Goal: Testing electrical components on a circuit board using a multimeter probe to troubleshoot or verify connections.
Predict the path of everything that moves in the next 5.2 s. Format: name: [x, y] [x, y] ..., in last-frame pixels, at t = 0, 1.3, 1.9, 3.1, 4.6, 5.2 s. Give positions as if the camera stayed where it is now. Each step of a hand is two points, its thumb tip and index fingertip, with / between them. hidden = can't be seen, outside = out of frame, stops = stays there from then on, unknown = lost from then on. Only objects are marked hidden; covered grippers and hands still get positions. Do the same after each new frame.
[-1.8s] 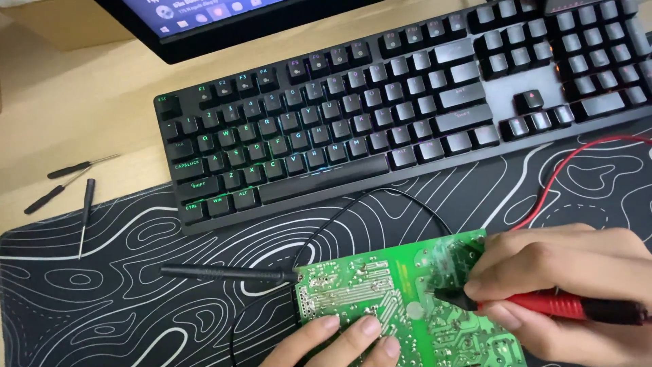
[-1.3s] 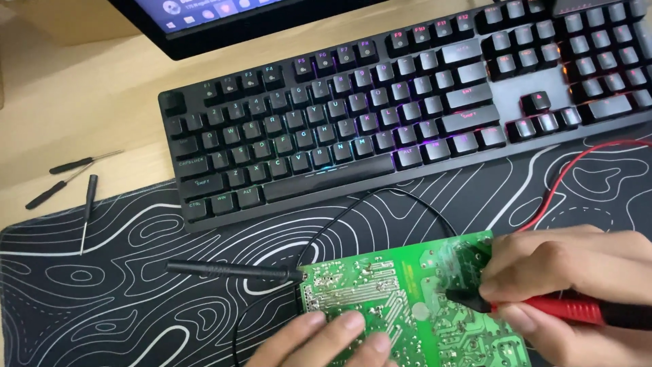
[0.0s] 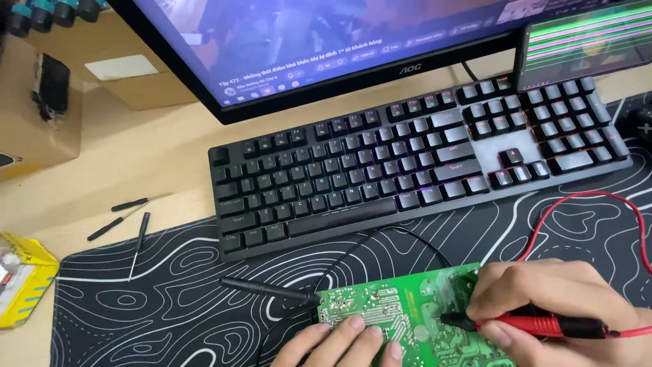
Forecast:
red multimeter probe: [526, 325] [529, 326] [522, 327] [530, 330] [527, 312] [522, 316]
left hand: [396, 344]/[383, 337] [395, 340]/[383, 330] [395, 342]/[383, 329] [397, 345]/[403, 341] [399, 347]/[387, 338] [401, 351]/[399, 343]
right hand: [479, 325]/[480, 323] [485, 320]/[494, 329] [477, 330]/[479, 328] [482, 329]/[489, 326] [475, 317]/[487, 325] [472, 318]/[483, 326]

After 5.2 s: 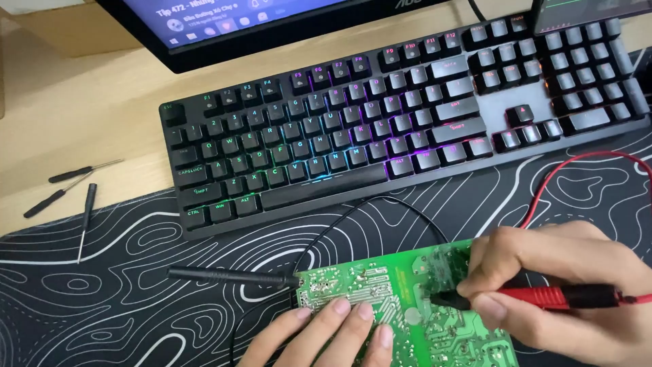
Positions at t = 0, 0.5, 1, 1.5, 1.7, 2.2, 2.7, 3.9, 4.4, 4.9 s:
red multimeter probe: [527, 297] [528, 297] [530, 291] [536, 304] [538, 302] [592, 300] [542, 317] [521, 325] [517, 329] [507, 335]
left hand: [387, 331]/[386, 324] [386, 330]/[382, 322] [381, 335]/[394, 335] unknown
right hand: [470, 299]/[480, 306] [470, 299]/[481, 306] [477, 296]/[473, 299] [469, 321]/[479, 318] [476, 296]/[484, 299] [509, 303]/[511, 308] [488, 315]/[491, 323] [470, 328]/[460, 323] [460, 328]/[452, 318] [435, 324]/[436, 324]

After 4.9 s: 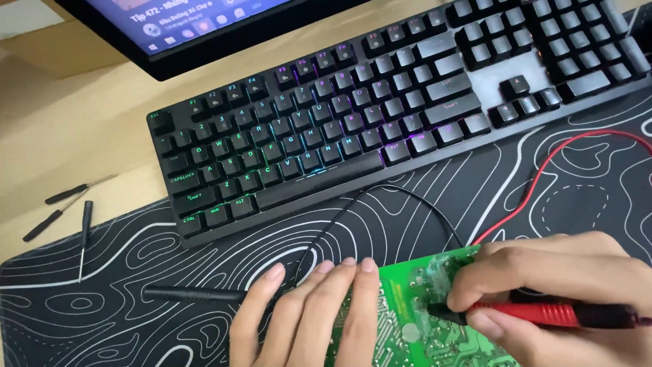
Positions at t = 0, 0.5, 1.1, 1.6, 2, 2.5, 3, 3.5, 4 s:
red multimeter probe: [532, 313] [528, 313] [527, 315] [533, 305] [527, 309] [529, 304] [541, 301] [531, 303] [565, 294]
left hand: [361, 267]/[373, 266] [377, 290]/[381, 271] [383, 278]/[393, 260] [388, 280]/[395, 258] [383, 281]/[395, 261] [382, 282]/[393, 262] [382, 291]/[395, 261] [384, 296]/[394, 263] outside/[406, 328]
right hand: [453, 309]/[455, 310] [470, 318]/[462, 316] [470, 314]/[464, 321] [472, 312]/[465, 321] [469, 317]/[455, 319] [472, 316]/[474, 323] [477, 316]/[467, 317] [475, 326]/[457, 316] [506, 301]/[487, 292]

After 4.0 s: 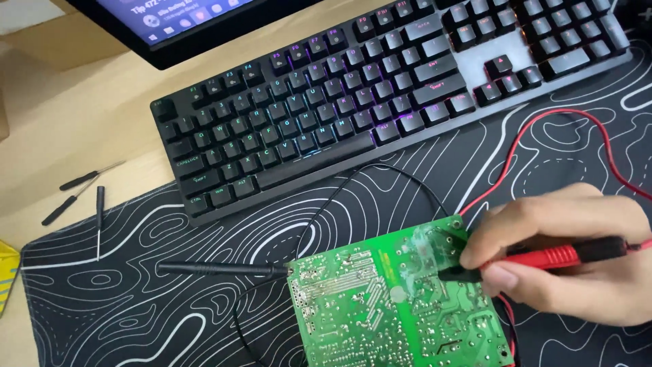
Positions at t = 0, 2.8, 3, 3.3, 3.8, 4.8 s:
red multimeter probe: [535, 259] [535, 293] [535, 296] [521, 275] [471, 211] [465, 221]
green circuit board: [399, 306] [391, 304] [391, 303] [381, 289] [364, 265] [361, 266]
black multimeter probe: [223, 269] [223, 269] [223, 269] [211, 254] [191, 231] [181, 234]
left hand: [402, 333]/[396, 293] [424, 343]/[419, 320] [406, 321]/[408, 308] [388, 301]/[389, 283] [418, 330]/[367, 241] [411, 335]/[366, 247]
right hand: [484, 267]/[468, 260] [451, 306]/[479, 306] [451, 313]/[475, 309] [443, 304]/[455, 293] [417, 255]/[445, 258] [414, 272]/[431, 266]

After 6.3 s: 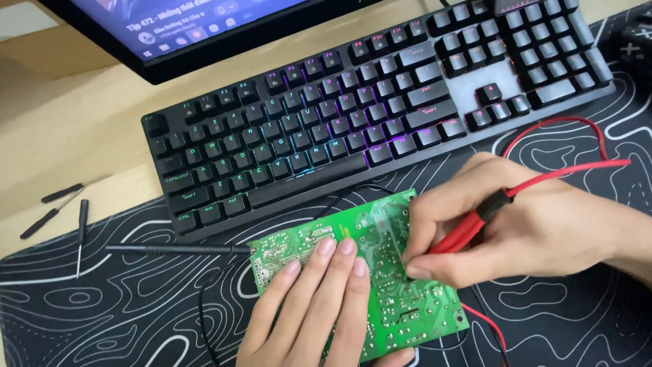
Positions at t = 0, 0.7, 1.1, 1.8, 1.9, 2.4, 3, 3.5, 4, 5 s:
right hand: [410, 280]/[429, 281] [406, 291]/[418, 292] [404, 281]/[419, 281] [411, 289]/[418, 290] [410, 290]/[423, 289] [411, 288]/[431, 288] [412, 287]/[433, 287] [415, 290]/[419, 282] stops

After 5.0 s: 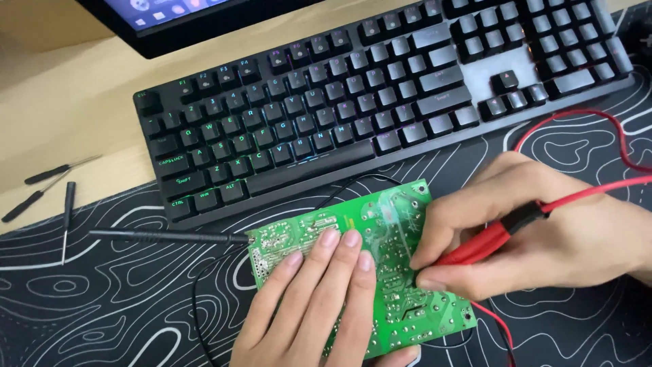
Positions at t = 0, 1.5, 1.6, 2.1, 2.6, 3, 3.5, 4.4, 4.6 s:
red multimeter probe: [481, 245] [473, 309] [470, 309] [477, 317] [507, 246] [515, 242] [511, 247] [522, 258] [518, 245]
left hand: [417, 356]/[369, 255] [365, 303]/[365, 324] [363, 302]/[365, 324] [363, 302]/[363, 322] [357, 299]/[364, 317] [409, 358]/[372, 254] [419, 354]/[377, 252] [418, 354]/[377, 254] [416, 348]/[378, 253]
right hand: [423, 289]/[432, 286] [446, 339]/[405, 312] [445, 340]/[404, 315] [445, 345]/[406, 319] [455, 290]/[428, 265] [458, 251]/[446, 257] [451, 261]/[445, 266] stops

